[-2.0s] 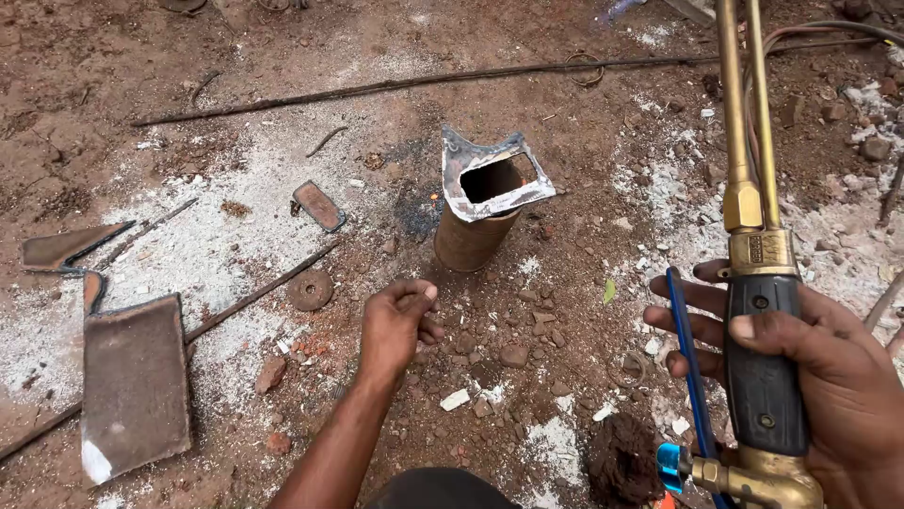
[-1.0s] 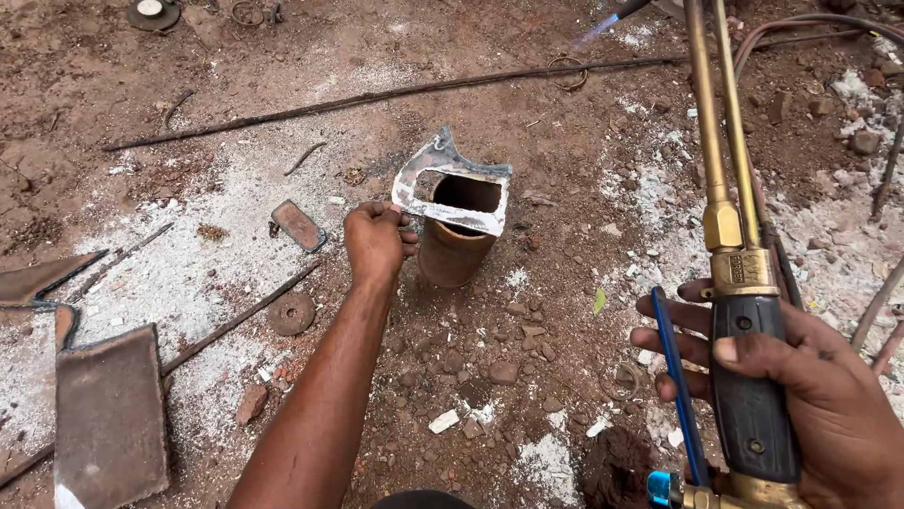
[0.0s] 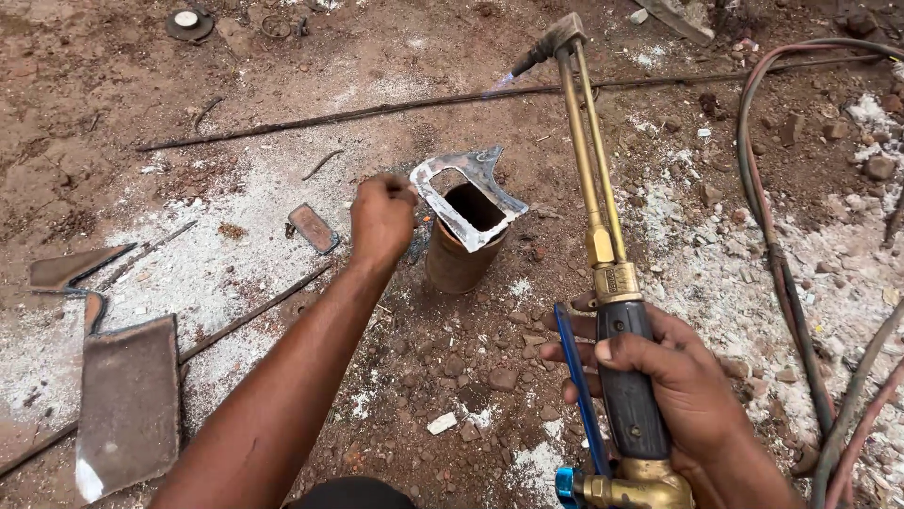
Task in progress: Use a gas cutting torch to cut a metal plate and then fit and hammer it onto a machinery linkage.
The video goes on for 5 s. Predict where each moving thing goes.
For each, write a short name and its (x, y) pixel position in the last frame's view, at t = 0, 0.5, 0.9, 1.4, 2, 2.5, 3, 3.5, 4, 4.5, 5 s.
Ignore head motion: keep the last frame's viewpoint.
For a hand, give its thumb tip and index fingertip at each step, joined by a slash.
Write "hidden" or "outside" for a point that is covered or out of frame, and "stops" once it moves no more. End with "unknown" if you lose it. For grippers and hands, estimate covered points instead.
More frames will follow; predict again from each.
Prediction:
brass gas cutting torch: (616, 281) (511, 285) (508, 287) stops
metal plate with rectangular cutout: (468, 197) (404, 194) stops
left hand: (410, 194)/(411, 189) (540, 269)/(511, 283) (533, 270)/(504, 281) (528, 269)/(497, 284) (528, 271)/(493, 289) (526, 271)/(493, 286) stops
right hand: (603, 349)/(579, 306) (502, 338)/(502, 325) (496, 337)/(507, 326) (496, 336)/(514, 322) (494, 337)/(509, 325) (493, 338)/(502, 331) (491, 340)/(505, 331) (488, 336)/(500, 328) (487, 337)/(498, 329) (484, 337)/(501, 325) (490, 336)/(508, 320)

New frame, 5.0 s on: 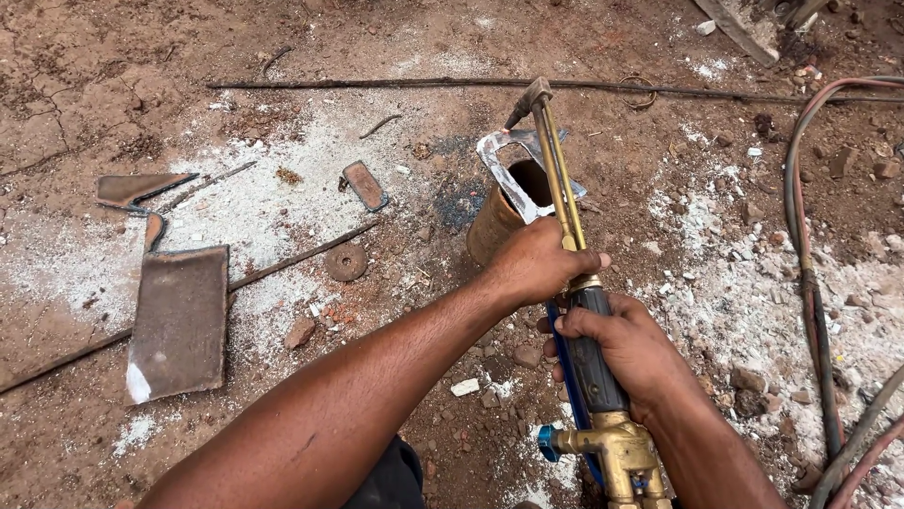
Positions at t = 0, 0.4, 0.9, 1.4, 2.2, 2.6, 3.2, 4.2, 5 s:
left hand: (609, 264)/(569, 271) (607, 263)/(571, 270) (606, 262)/(568, 270) (607, 261)/(569, 268) (601, 262)/(564, 265) (601, 261)/(564, 265) (600, 262)/(561, 270) (594, 262)/(559, 270) (587, 264)/(557, 270)

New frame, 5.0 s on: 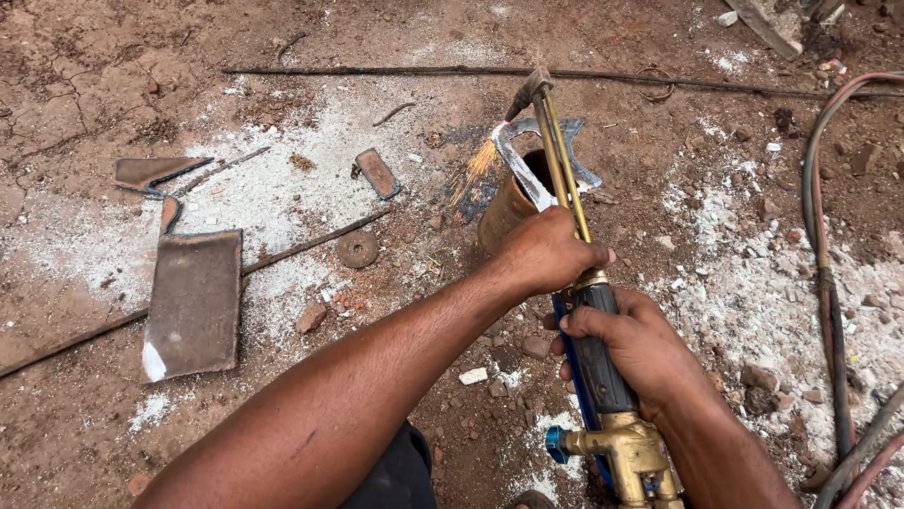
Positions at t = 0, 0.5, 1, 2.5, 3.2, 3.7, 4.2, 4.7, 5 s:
brass gas cutting torch: (589, 276) (589, 277) (588, 277) (589, 279) (804, 274) (793, 278) (794, 289) stops
left hand: (608, 257)/(575, 262) (604, 258)/(580, 269) (606, 258)/(577, 267) (608, 262)/(581, 267) (511, 207)/(504, 212) (523, 221)/(518, 230) (520, 218)/(506, 215) (505, 215)/(501, 203) (496, 204)/(498, 192)
right hand: (570, 318)/(585, 310) (569, 320)/(584, 310) (568, 322)/(579, 316) (570, 325)/(573, 317) (762, 327)/(755, 287) (757, 328)/(743, 292) (760, 337)/(741, 298) (759, 338)/(745, 304) (755, 338)/(742, 306)

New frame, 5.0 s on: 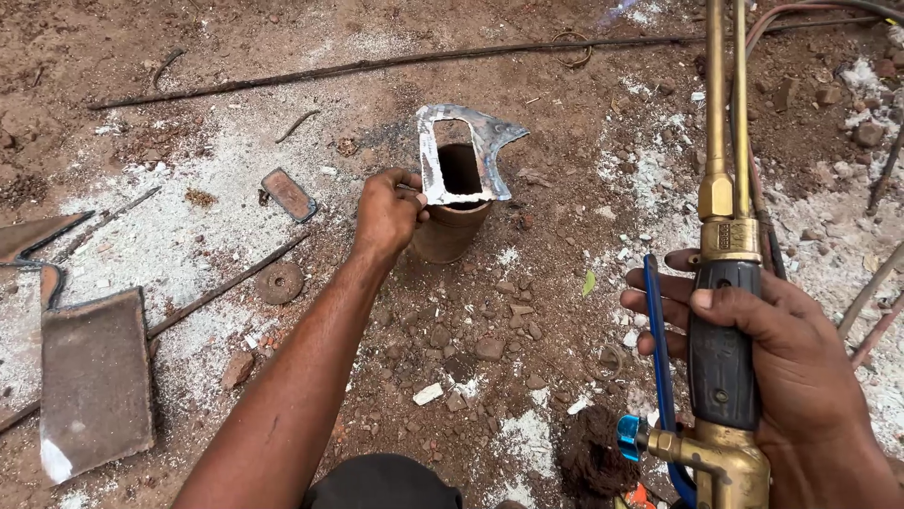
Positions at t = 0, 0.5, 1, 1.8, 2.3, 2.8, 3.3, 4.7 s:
brass gas cutting torch: (729, 239) (733, 254) (724, 255) (674, 273) (616, 288) (580, 297) stops
metal plate with rectangular cutout: (460, 154) (474, 154) (470, 155) (497, 180) (534, 182) stops
left hand: (419, 197)/(419, 183) (405, 179)/(403, 178) (430, 190)/(420, 176) (423, 175)/(420, 172) (564, 209)/(535, 230) (609, 281)/(572, 291) (602, 280)/(569, 293) (603, 284)/(565, 295)
right hand: (702, 298)/(684, 261) (712, 314)/(684, 279) (705, 317)/(685, 281) (645, 341)/(631, 307) (580, 348)/(579, 321) (546, 346)/(552, 331) (542, 338)/(543, 327) (540, 347)/(547, 332)

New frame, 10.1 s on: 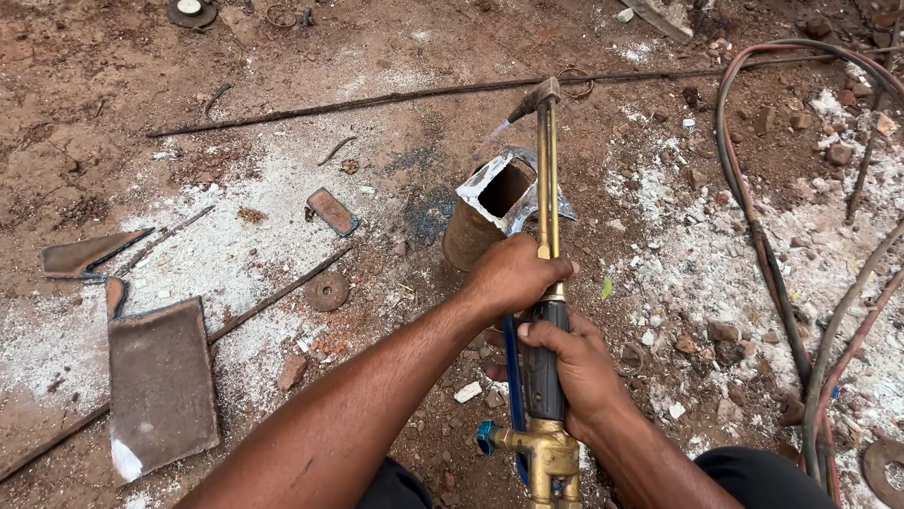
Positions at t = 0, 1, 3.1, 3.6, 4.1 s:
brass gas cutting torch: (549, 288) (605, 307) hidden hidden hidden
left hand: (570, 269)/(543, 286) (447, 202)/(442, 216) unknown
right hand: (521, 331)/(518, 318) (589, 344)/(622, 321) unknown

